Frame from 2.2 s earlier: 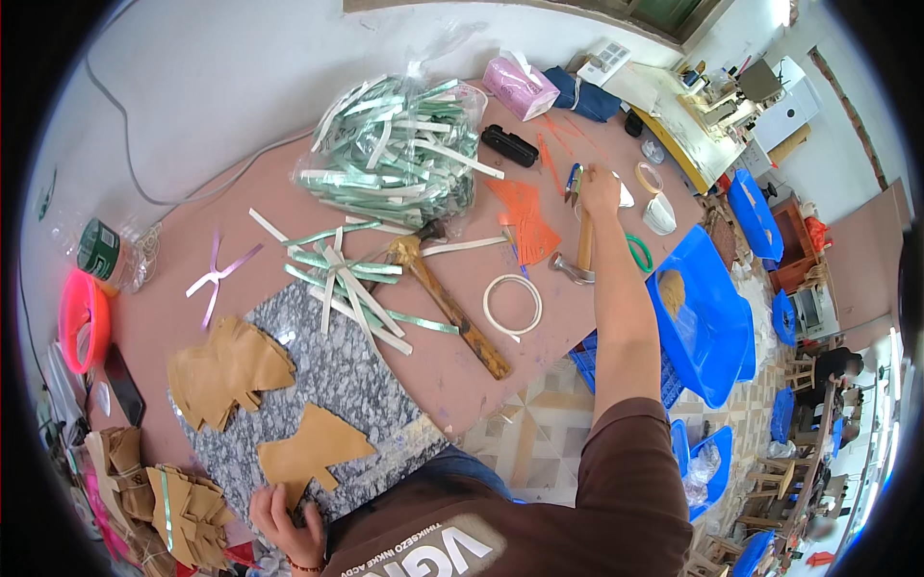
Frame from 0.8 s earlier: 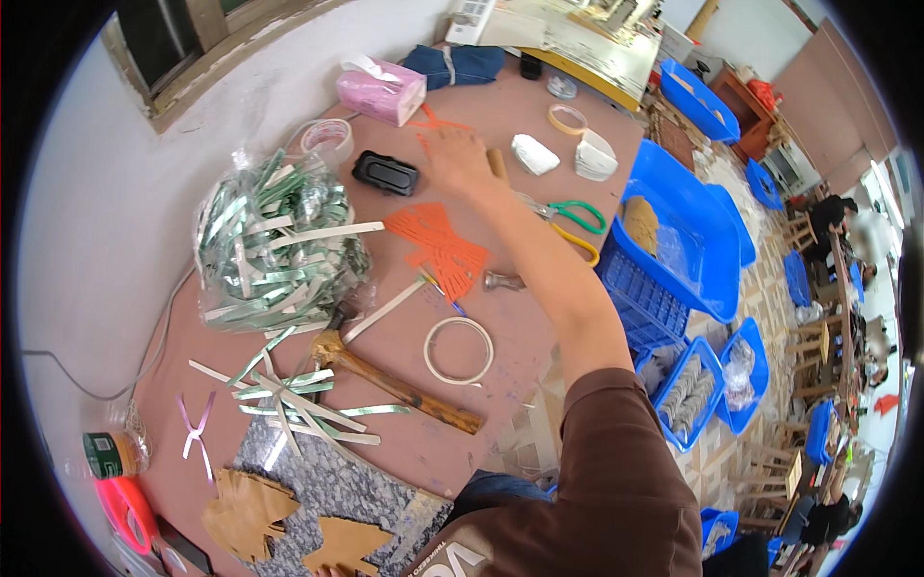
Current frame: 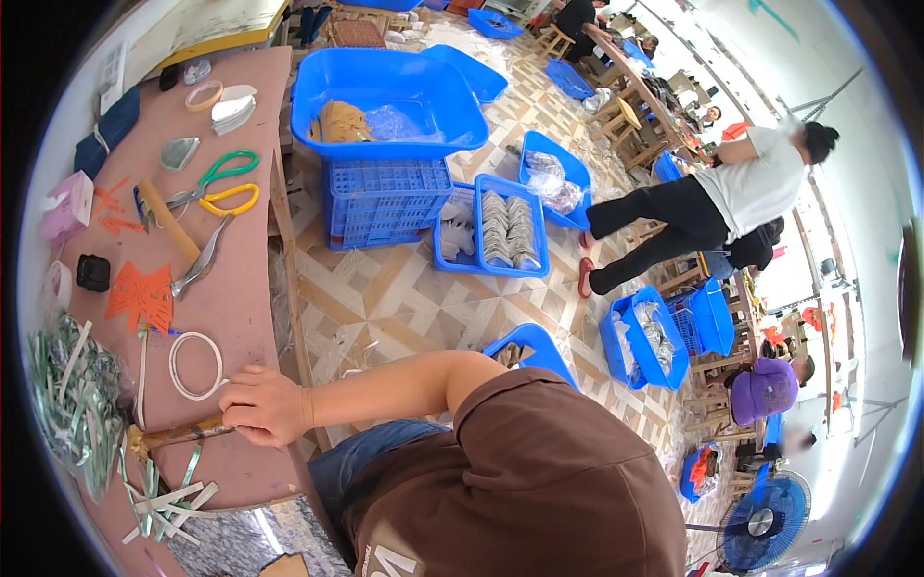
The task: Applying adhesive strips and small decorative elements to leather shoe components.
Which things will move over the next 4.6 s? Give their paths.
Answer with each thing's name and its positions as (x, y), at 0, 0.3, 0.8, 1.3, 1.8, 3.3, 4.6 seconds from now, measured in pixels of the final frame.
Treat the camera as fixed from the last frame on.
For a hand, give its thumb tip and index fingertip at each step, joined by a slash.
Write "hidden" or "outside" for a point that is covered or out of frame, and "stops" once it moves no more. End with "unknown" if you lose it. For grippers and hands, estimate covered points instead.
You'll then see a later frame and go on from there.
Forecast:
left hand: (367, 567)/(349, 554) (373, 552)/(356, 540) outside (604, 389)/(605, 398) (560, 355)/(564, 360) outside outside
right hand: (246, 429)/(237, 425) (248, 417)/(243, 415) (261, 391)/(240, 385) (207, 307)/(197, 293) (181, 544)/(171, 535) (134, 467)/(130, 463) (158, 473)/(153, 466)

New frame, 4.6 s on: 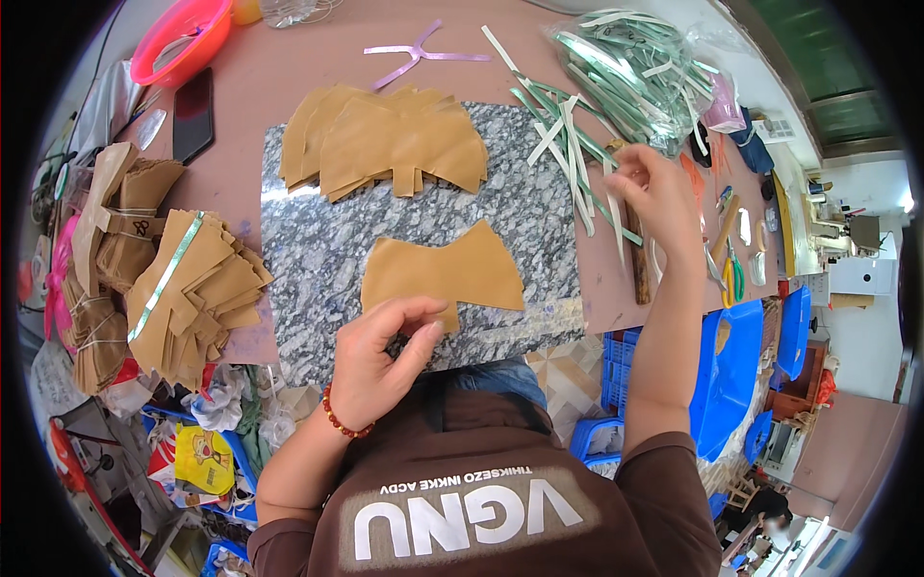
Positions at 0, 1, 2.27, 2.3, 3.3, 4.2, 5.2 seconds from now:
tan leather shoe piece: (440, 274) (440, 274) (440, 274) (440, 274) (440, 274) (440, 274) (460, 278)
shiny green adhesive strip: hidden (460, 319) (416, 291) (417, 291) (439, 279) (435, 281) (451, 278)
left hand: (432, 330)/(435, 309) (449, 338)/(479, 340) (381, 346)/(379, 319) (380, 346)/(378, 319) (357, 338)/(368, 319) (349, 327)/(358, 308) (429, 272)/(441, 244)
right hand: (618, 173)/(618, 168) (475, 421)/(472, 393) (408, 282)/(422, 283) (408, 283)/(423, 283) (509, 259)/(517, 258) (528, 243)/(541, 224) (496, 315)/(520, 293)

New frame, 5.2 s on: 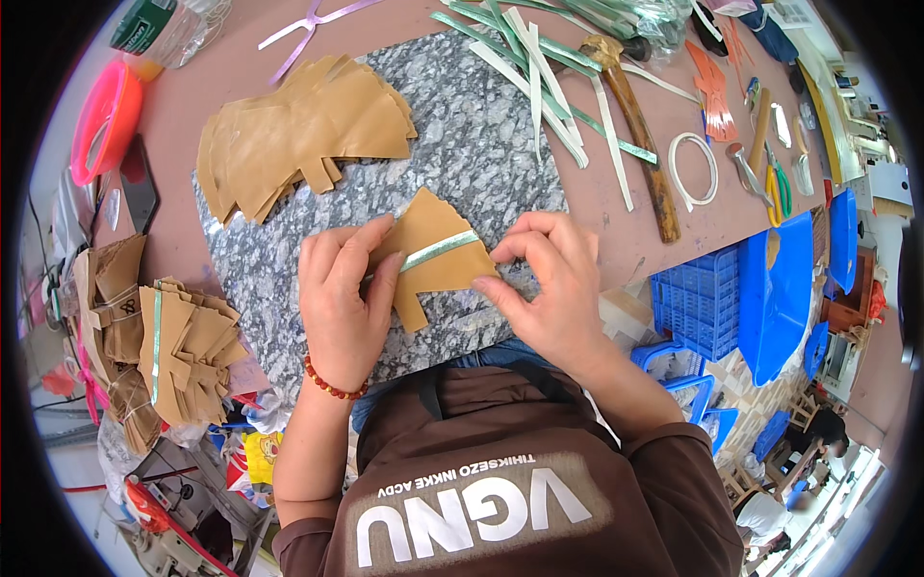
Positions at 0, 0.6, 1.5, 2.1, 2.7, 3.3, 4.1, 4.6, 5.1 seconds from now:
tan leather shoe piece: (426, 257) (433, 258) (418, 279) (438, 301) (441, 302) (435, 301) (428, 278) (349, 419) (319, 267)
shiny green adhesive strip: (422, 255) (429, 253) (398, 270) hidden hidden hidden hidden hidden (310, 269)
left hand: (390, 259)/(388, 228) (401, 246)/(394, 235) (381, 261)/(378, 258) (374, 313)/(382, 305) (379, 310)/(382, 305) unknown
right hand: (482, 288)/(501, 259) (481, 284)/(505, 261) (483, 286)/(513, 254) (502, 296)/(496, 264) (511, 293)/(502, 262) (494, 322)/(495, 287) (488, 286)/(486, 274) (479, 308)/(466, 261) (393, 334)/(373, 273)

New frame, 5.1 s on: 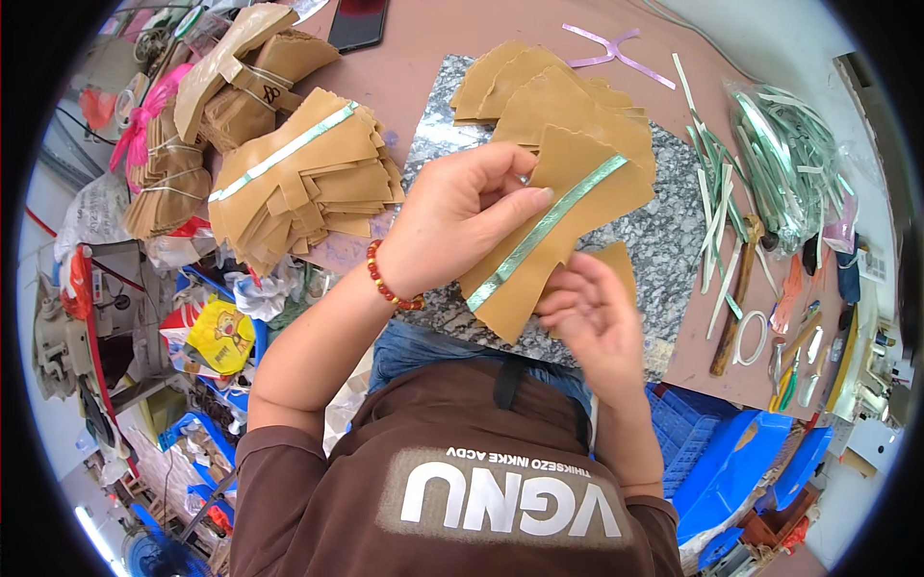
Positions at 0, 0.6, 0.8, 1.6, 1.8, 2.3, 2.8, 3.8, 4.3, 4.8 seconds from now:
tan leather shoe piece: (552, 231) (540, 234) (536, 238) (288, 153) stops
tan leather shoe piece: (614, 270) (614, 270) (614, 270) (593, 286) (581, 301) (555, 290) stops
shiny green adhesive strip: (546, 226) (535, 230) (533, 233) (286, 147) stops
shiny green adhesive strip: hidden hidden hidden hidden hidden (682, 184) (668, 197) (797, 210) (707, 349) (653, 302)
left hand: (544, 198)/(535, 183) (529, 202)/(528, 179) (518, 206)/(515, 176) (567, 296)/(601, 256) (547, 315)/(587, 286) (641, 308)/(670, 286) (582, 279)/(602, 253) (461, 309)/(463, 300) (683, 334)/(704, 309) (562, 374)/(590, 353)
right hand: (558, 318)/(562, 265) (525, 316)/(513, 296) (522, 328)/(514, 303) (697, 207)/(702, 210) (700, 207)/(706, 212) (693, 187)/(700, 188) (683, 198)/(683, 187) (833, 201)/(834, 192) (698, 352)/(711, 351) (658, 306)/(656, 305)

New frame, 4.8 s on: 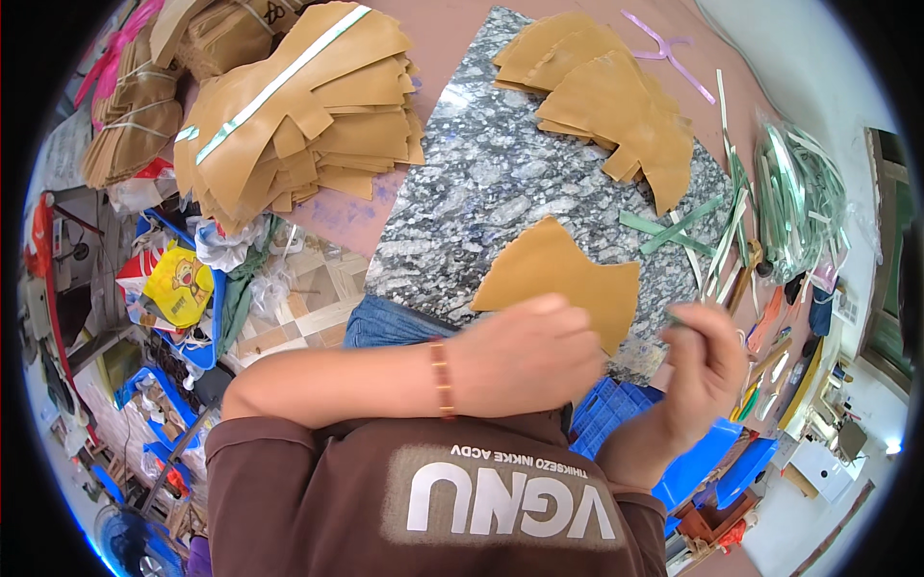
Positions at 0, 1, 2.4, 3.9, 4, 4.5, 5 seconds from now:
tan leather shoe piece: (560, 274) (560, 274) (560, 274) (560, 274) (560, 274) (561, 277) (172, 259)
shiny green adhesive strip: (676, 322) (537, 280) (541, 275) (507, 261) (507, 261) (504, 258) (413, 196)
left hand: (560, 372)/(591, 353) (474, 311)/(494, 294) (443, 273)/(469, 268) (582, 302)/(616, 266) (582, 305)/(615, 271) (587, 299)/(608, 280) (223, 122)/(215, 135)
right hand: (675, 323)/(674, 322) (533, 276)/(545, 280) (614, 308)/(627, 286) (625, 286)/(626, 262) (625, 287)/(627, 264) (619, 298)/(626, 279) (574, 373)/(615, 295)

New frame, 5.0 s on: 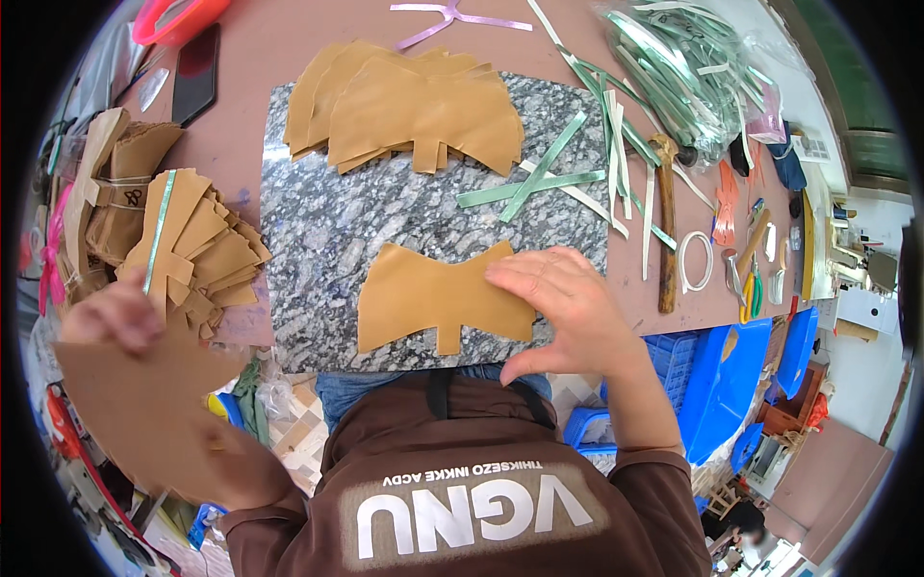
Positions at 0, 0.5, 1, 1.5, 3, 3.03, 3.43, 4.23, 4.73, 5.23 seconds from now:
tan leather shoe piece: (144, 404) (182, 278) stops
shiny green adhesive strip: (277, 286) (179, 277) (179, 277) (179, 277) (175, 266) stops
shiny green adhesive strip: (543, 166) (509, 193) (610, 124) (500, 290) (509, 275) (498, 280) (395, 305) (390, 298) (430, 295) (444, 293)
left hand: (125, 316)/(127, 323) (462, 300)/(477, 270) (451, 308)/(454, 284) (475, 317)/(486, 283) (205, 323)/(164, 298) (229, 330)/(198, 301) (374, 347)/(363, 340) (376, 348)/(370, 338) (359, 338)/(367, 321) (345, 332)/(354, 315)
right hand: (499, 365)/(493, 276) (524, 205)/(530, 192) (597, 162)/(601, 159) (562, 290)/(583, 279) (539, 275)/(537, 267) (528, 281)/(527, 272) (419, 298)/(431, 299) (414, 291)/(430, 296) (513, 289)/(525, 289) (513, 290)/(525, 280)

